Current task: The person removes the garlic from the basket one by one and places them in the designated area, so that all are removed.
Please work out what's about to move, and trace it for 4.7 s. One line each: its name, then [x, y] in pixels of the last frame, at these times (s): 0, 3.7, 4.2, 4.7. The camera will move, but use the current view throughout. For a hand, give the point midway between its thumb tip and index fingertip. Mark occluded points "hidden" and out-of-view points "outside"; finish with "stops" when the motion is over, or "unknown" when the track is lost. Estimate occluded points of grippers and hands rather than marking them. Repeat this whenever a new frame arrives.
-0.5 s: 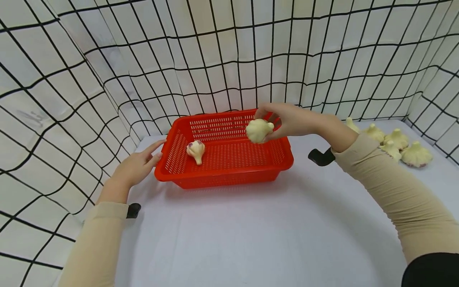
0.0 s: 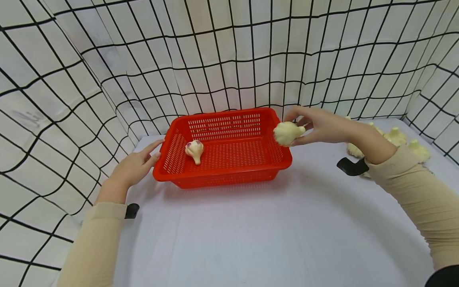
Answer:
pale yellow garlic bulb: [287, 133] hidden [399, 170] [399, 170]

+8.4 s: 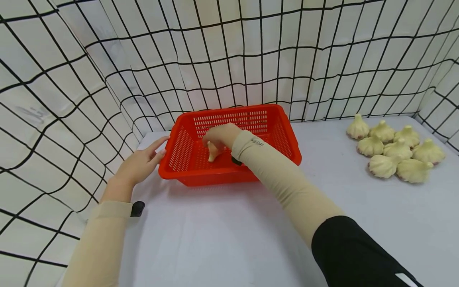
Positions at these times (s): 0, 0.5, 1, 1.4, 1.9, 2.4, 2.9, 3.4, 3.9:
garlic bulb with purple marks: hidden [218, 146] [223, 137] [229, 129] [248, 125] [272, 127] [307, 129] [340, 130] hidden

